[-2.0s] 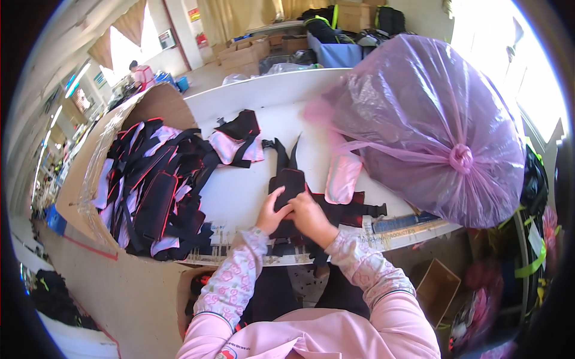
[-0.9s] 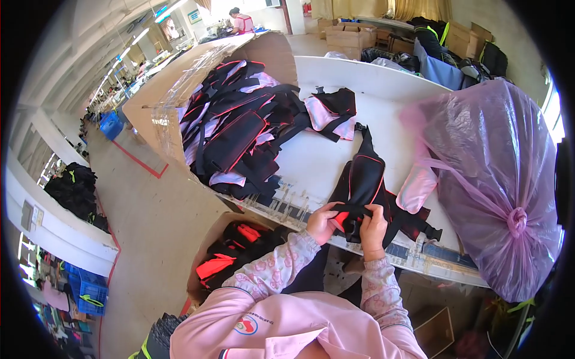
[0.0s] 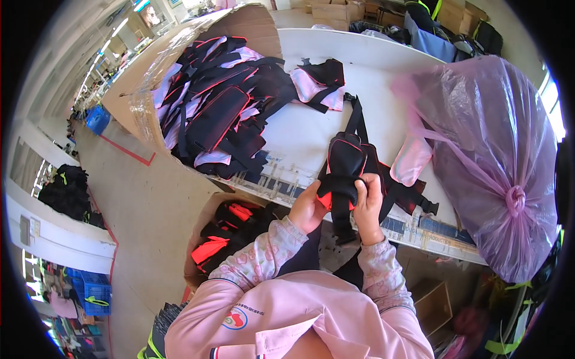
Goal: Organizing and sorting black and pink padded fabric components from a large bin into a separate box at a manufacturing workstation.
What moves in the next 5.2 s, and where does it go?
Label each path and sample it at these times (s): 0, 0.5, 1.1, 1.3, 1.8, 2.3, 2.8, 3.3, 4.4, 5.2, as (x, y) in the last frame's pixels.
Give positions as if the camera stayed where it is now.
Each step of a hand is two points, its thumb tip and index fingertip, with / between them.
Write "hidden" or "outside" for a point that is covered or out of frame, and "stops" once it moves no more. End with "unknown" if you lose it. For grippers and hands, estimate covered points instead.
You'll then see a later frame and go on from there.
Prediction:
black padded strap piece with red lining: (343, 172) (339, 180) (322, 200) (316, 209) (259, 208) (215, 258) (210, 247) stops
black padded strap piece with red lining: hidden (341, 159) (341, 159) (341, 159) (341, 159) (341, 159) (342, 163) (350, 172) (334, 187) (330, 177)
left hand: (319, 181)/(335, 181) (309, 174)/(329, 176) (318, 188)/(324, 188) (316, 194)/(325, 193) (249, 186)/(248, 193) (178, 250)/(178, 254) (259, 210)/(259, 209) (345, 199)/(346, 189) (316, 181)/(327, 182) (305, 184)/(316, 181)
right hand: (362, 180)/(364, 181) (371, 174)/(363, 175) (315, 206)/(331, 183) (311, 215)/(319, 189) (273, 223)/(286, 216) (256, 283)/(265, 278) (352, 193)/(348, 184) (354, 194)/(358, 189) (344, 190)/(349, 187) (351, 186)/(351, 190)

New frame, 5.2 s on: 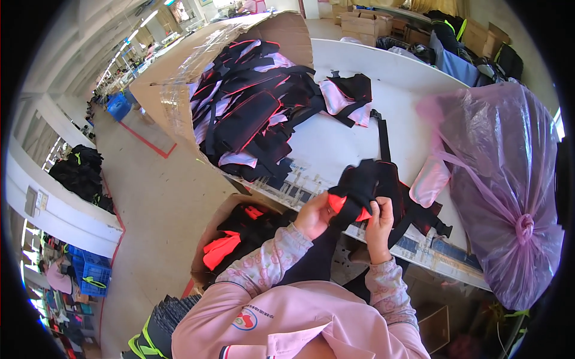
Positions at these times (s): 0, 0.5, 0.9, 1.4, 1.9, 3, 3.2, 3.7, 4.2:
black padded strap piece with red lining: (354, 191) (335, 188) (347, 191) (348, 197) (364, 199) (263, 217) (234, 241) (227, 256) (225, 247)
black padded strap piece with red lining: (389, 186) (389, 186) (389, 186) (389, 186) (389, 186) (389, 186) (389, 186) (389, 186) (372, 192)
left hand: (328, 195)/(339, 194) (306, 177)/(326, 177) (321, 188)/(339, 189) (333, 204)/(334, 193) (329, 193)/(328, 184) (272, 197)/(268, 202) (224, 210)/(221, 216) (190, 271)/(182, 268) (356, 219)/(360, 202)
right hand: (373, 202)/(372, 205) (366, 208)/(361, 202) (370, 201)/(367, 199) (370, 198)/(374, 195) (377, 193)/(381, 192) (279, 225)/(292, 226) (254, 260)/(268, 261) (347, 236)/(347, 213) (372, 213)/(372, 211)

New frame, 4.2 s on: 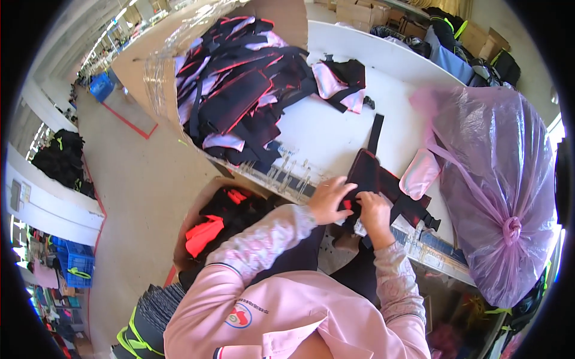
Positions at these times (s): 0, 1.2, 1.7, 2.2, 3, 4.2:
black padded strap piece with red lining: (362, 180) (330, 167) (341, 187) (326, 192) (335, 191) (309, 197)
left hand: (346, 208)/(350, 190) (319, 183)/(333, 178) (327, 187)/(335, 193) (312, 176)/(324, 176) (313, 187)/(322, 184) (311, 185)/(318, 187)
right hand: (362, 202)/(362, 200) (360, 188)/(361, 183) (366, 181)/(362, 176) (354, 198)/(349, 199) (374, 186)/(365, 187) (310, 212)/(328, 203)

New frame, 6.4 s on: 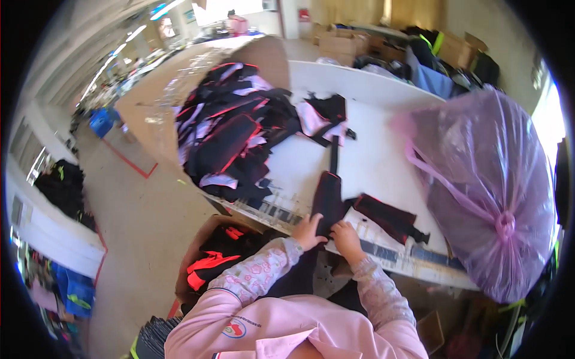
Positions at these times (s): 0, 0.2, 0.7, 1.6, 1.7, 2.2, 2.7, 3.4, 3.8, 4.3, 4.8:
pink and black padded strap piece: (327, 201) (336, 206) (347, 210) (345, 203) (350, 200) (344, 197) (323, 205) (304, 222) (233, 248) (218, 275) (213, 268)
black padded strap piece with red lining: (386, 218) (386, 218) (386, 218) (386, 218) (386, 218) (386, 218) (386, 218) (386, 218) (386, 218) (389, 215) (336, 218)
left hand: (325, 238)/(320, 216) (328, 227)/(323, 222) (333, 222)/(330, 213) (324, 197)/(336, 201) (328, 195)/(340, 200) (312, 201)/(320, 203) (303, 194)/(319, 199) (299, 211)/(310, 211) (214, 224)/(211, 229) (195, 296)/(188, 299) (323, 243)/(323, 227)
right hand: (333, 236)/(334, 228) (338, 227)/(343, 226) (347, 216)/(345, 213) (350, 207)/(344, 200) (357, 206)/(347, 197) (355, 219)/(354, 217) (347, 210)/(337, 211) (304, 237)/(319, 215) (264, 280)/(273, 279) (400, 233)/(400, 210) (345, 239)/(354, 229)

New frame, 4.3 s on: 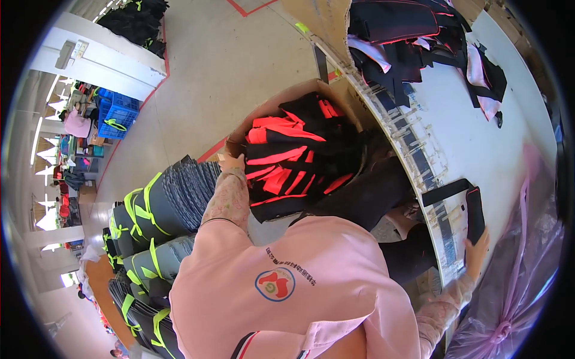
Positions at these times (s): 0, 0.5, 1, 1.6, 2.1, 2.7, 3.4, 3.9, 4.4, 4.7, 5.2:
black padded strap piece with red lining: (474, 215) (448, 182) (441, 165) (456, 175) (445, 196) (448, 180) (444, 161) (403, 179) (301, 128) (255, 146) (275, 132)
left hand: (241, 157)/(231, 156) (421, 195)/(432, 180) (420, 191)/(433, 183) (431, 177)/(440, 169) (450, 186)/(453, 194) (442, 165)/(447, 173) (455, 160)/(456, 152) (428, 160)/(430, 177) (301, 85)/(290, 92) (229, 103)/(224, 110) (289, 164)/(282, 136)
right hand: (467, 238)/(483, 221) (436, 205)/(446, 201) (437, 198)/(438, 199) (449, 193)/(452, 192) (458, 208)/(462, 200) (469, 203)/(462, 208) (442, 194)/(454, 186) (428, 196)/(434, 189) (331, 184)/(338, 190) (309, 208)/(322, 211) (399, 146)/(402, 131)

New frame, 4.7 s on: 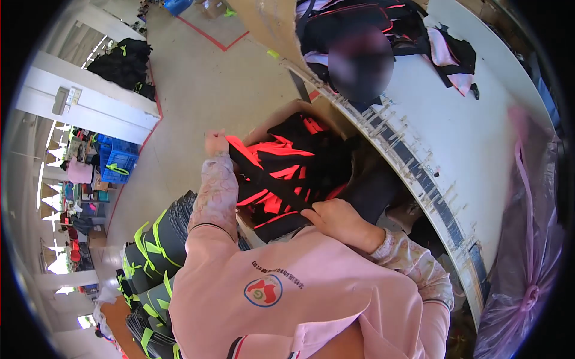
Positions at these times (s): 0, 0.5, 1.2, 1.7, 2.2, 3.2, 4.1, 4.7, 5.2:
black padded strap piece with red lining: (256, 169) (273, 153) (273, 153) (273, 153) (273, 153) hidden hidden hidden hidden
black padded strap piece with red edging: (462, 56) (462, 56) (462, 56) (462, 56) (462, 56) (488, 193) (477, 230) (462, 208) (473, 199)
black padded strap piece with buckle: hidden hidden hidden (467, 89) (456, 131) stops
pink padded strap piece: (440, 48) (440, 48) (440, 47) (447, 81) (439, 116) (409, 74) stops
pink padded strap piece: (461, 83) (461, 83) (461, 83) (461, 83) (461, 83) (432, 117) (427, 116) stops
left hand: (227, 131)/(223, 138) (290, 182)/(280, 156) (284, 197)/(268, 179) (286, 186)/(274, 172) (405, 185)/(424, 166) (436, 145)/(444, 133) (442, 212)/(455, 209) (434, 228)/(449, 216) (449, 207)/(459, 201)
right hand: (306, 213)/(320, 216) (384, 143)/(384, 129) (443, 64)/(459, 50) (443, 108)/(455, 97) (477, 117)/(480, 116) (441, 200)/(451, 190) (445, 239)/(455, 227) (441, 236)/(445, 238) (463, 219)/(465, 219)

